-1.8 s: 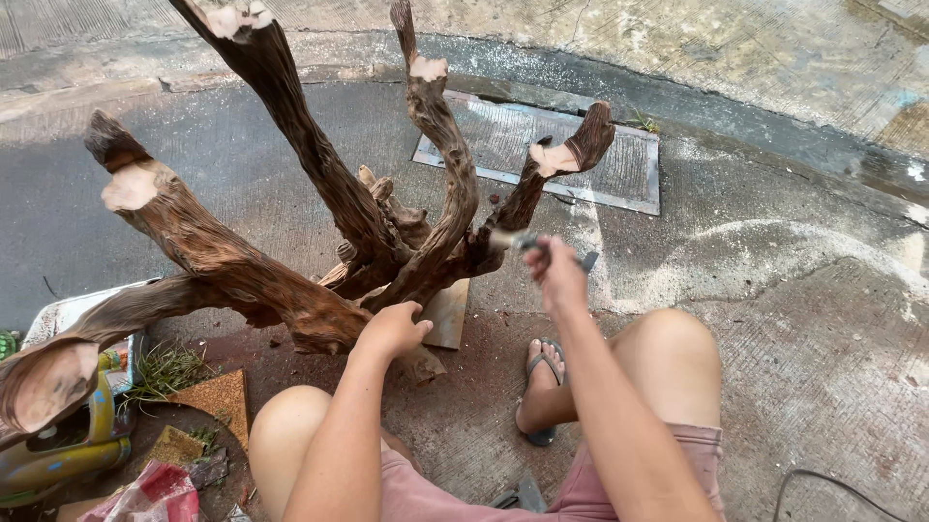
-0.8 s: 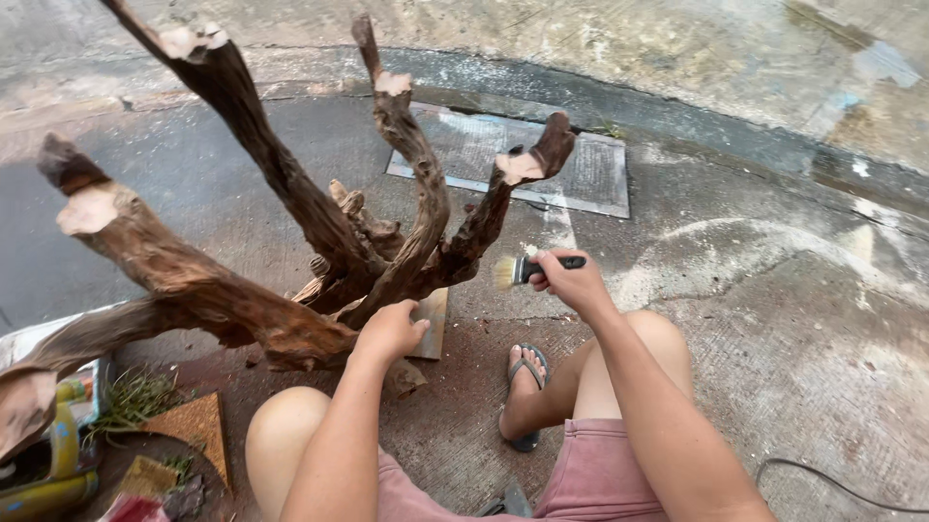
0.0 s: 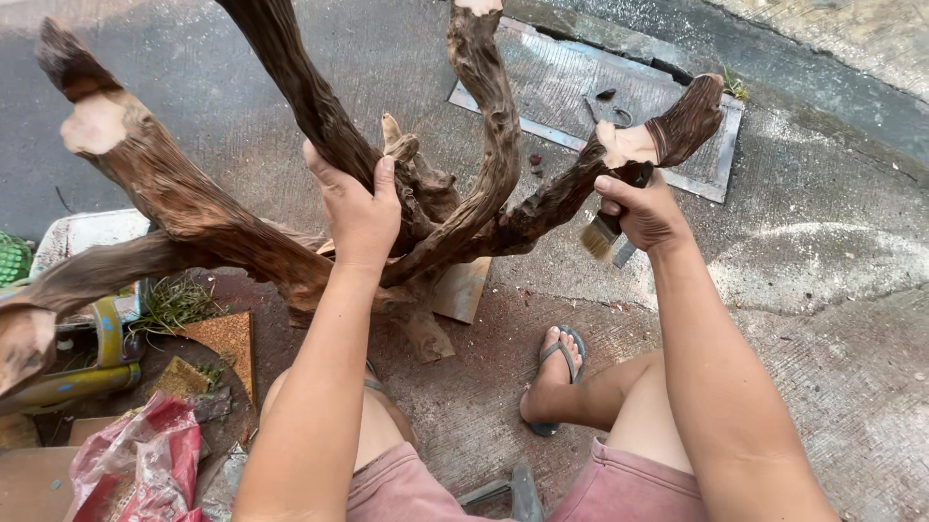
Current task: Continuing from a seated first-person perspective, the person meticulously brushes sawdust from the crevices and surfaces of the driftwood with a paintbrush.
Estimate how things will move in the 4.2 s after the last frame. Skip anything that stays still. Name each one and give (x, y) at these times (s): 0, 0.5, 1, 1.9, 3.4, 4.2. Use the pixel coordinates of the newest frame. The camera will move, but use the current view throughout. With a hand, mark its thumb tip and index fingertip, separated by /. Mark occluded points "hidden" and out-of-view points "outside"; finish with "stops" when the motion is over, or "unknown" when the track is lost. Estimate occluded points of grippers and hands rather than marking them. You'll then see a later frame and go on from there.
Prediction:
branching brown driftwood: (399, 232) (396, 210) (392, 231) (397, 264) (299, 343) (293, 369)
black-handled paintbrush: (608, 222) hidden hidden hidden (289, 420) (285, 441)
left hand: (385, 169)/(309, 147) (387, 148)/(341, 101) (398, 180)/(327, 148) (602, 441)/(569, 463) (185, 403)/(176, 430) (195, 402)/(158, 430)
right hand: (589, 188)/(609, 174) (562, 296)/(573, 284) (512, 348)/(510, 329) (584, 89)/(592, 87) (367, 432)/(335, 421) (335, 463)/(326, 453)

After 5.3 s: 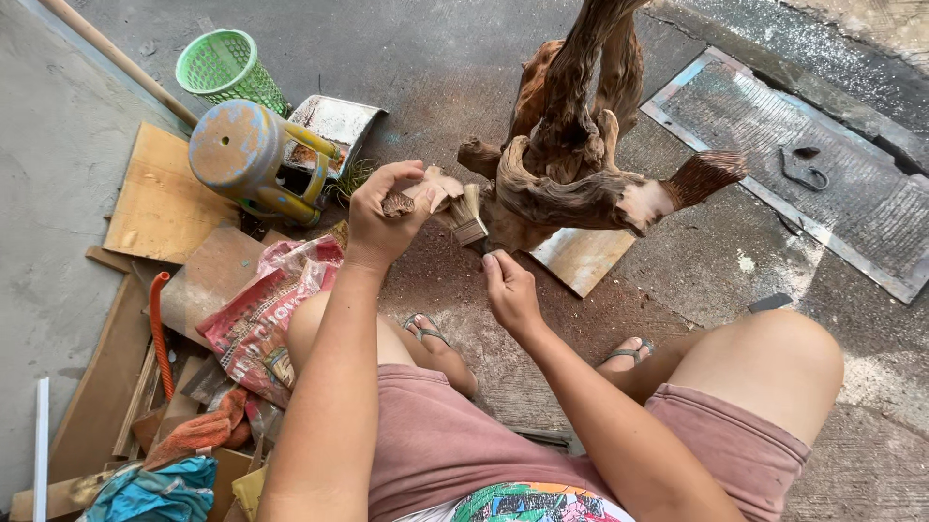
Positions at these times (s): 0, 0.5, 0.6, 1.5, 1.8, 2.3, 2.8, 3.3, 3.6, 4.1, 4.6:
branching brown driftwood: (559, 157) (561, 156) (563, 157) (552, 157) (550, 161) (550, 161) (550, 161) (550, 161) (550, 160) (560, 135) (550, 131)
black-handled paintbrush: (473, 236) (481, 227) (500, 247) (509, 243) (488, 251) (515, 212) (488, 211) (512, 215) (485, 258) (504, 265) (527, 265)
left hand: (438, 199)/(426, 186) (433, 199)/(425, 183) (430, 198)/(422, 185) (434, 198)/(422, 182) (446, 226)/(411, 163) (301, 228)/(348, 219) (318, 214)/(367, 213) (336, 215)/(373, 196) (391, 210)/(413, 197) (384, 219)/(411, 207) (376, 228)/(403, 207)
right hand: (489, 264)/(477, 276) (491, 248)/(486, 266) (508, 268)/(507, 276) (521, 259)/(524, 255) (497, 285)/(492, 282) (519, 263)/(500, 260) (495, 265)/(476, 258) (516, 261)/(496, 258) (498, 283)/(495, 288) (506, 283)/(510, 284) (529, 280)/(532, 289)

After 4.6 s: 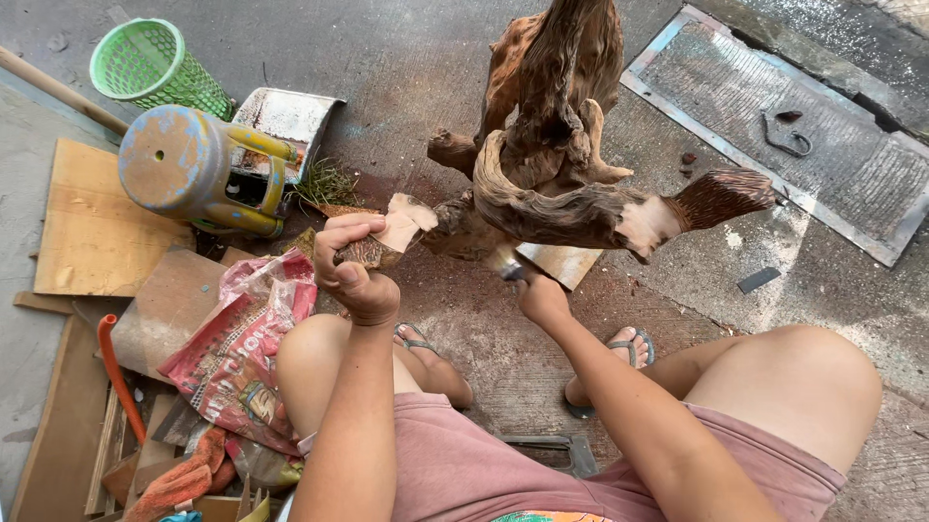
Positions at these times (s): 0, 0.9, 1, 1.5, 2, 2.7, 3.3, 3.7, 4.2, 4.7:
branching brown driftwood: (537, 162) (523, 166) (518, 166) (508, 181) (520, 181) (523, 167) (484, 173) (484, 174) (507, 170) (526, 160)
black-handled paintbrush: (514, 270) (507, 254) (502, 243) (502, 244) (513, 243) (493, 248) (522, 256) (512, 271) (515, 264) (517, 262)
right hand: (517, 287)/(521, 294) (501, 272)/(503, 282) (502, 265)/(500, 275) (502, 262)/(508, 282) (511, 264)/(517, 276) (495, 279)/(489, 263) (532, 268)/(528, 262) (519, 290)/(523, 286) (513, 292)/(515, 291) (547, 262)/(547, 272)

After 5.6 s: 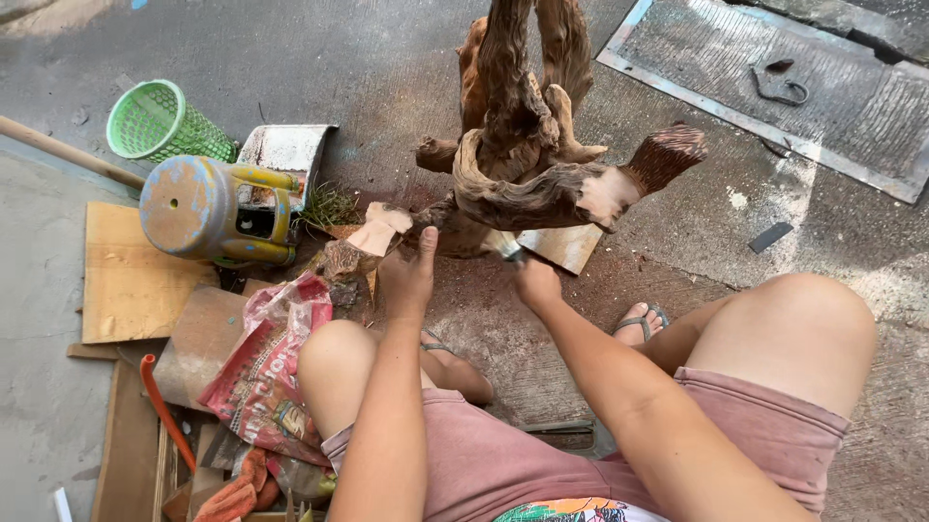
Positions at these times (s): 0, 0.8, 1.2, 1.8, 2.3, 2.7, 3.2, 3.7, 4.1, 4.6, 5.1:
black-handled paintbrush: (512, 252) (485, 236) (507, 240) (532, 287) (495, 255) (496, 286) (507, 255) (507, 150) (553, 220) (511, 232) (521, 239)
left hand: (436, 218)/(413, 244) (435, 227)/(432, 250) (435, 222)/(434, 237) (439, 219)/(437, 246) (440, 221)/(438, 244) (438, 220)/(441, 243) (444, 224)/(442, 246) (437, 229)/(428, 250) (441, 233)/(426, 243) (437, 235)/(430, 252) (441, 235)/(435, 254)
right hand: (510, 270)/(520, 284) (504, 265)/(500, 267) (524, 283)/(512, 293) (540, 316)/(537, 325) (508, 284)/(504, 301) (503, 310)/(496, 318) (542, 287)/(536, 264) (554, 204)/(554, 189) (567, 248)/(576, 242) (489, 301)/(479, 286) (493, 294)/(496, 289)

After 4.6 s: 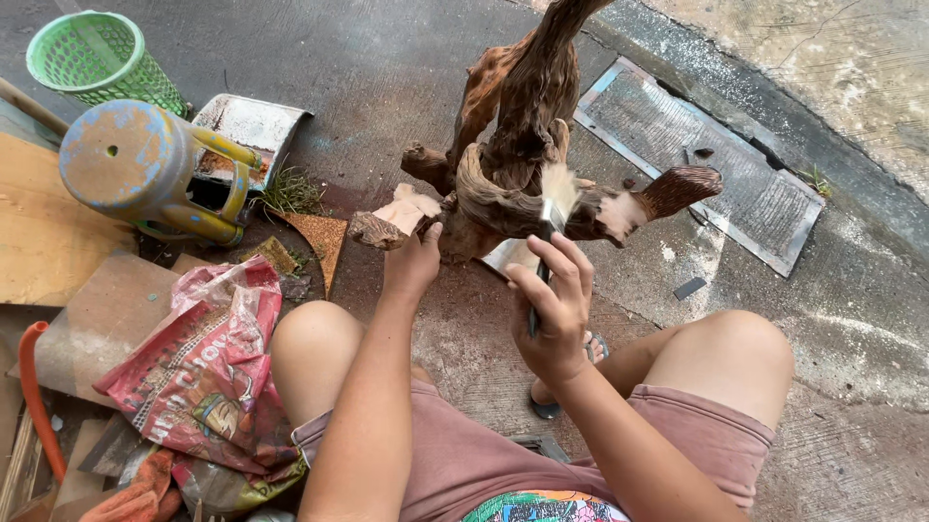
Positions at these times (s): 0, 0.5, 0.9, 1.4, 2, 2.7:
black-handled paintbrush: (549, 228) (543, 239) (580, 221) (602, 220) (638, 241) (561, 277)
left hand: (437, 231)/(419, 249) (439, 232)/(422, 252) (433, 231)/(422, 250) (437, 230)/(421, 255) (472, 261)/(463, 252) (475, 260)/(467, 252)
right hand: (516, 289)/(509, 274) (509, 287)/(511, 283) (542, 263)/(548, 261) (586, 292)/(578, 278) (637, 304)/(643, 301) (549, 300)/(547, 292)

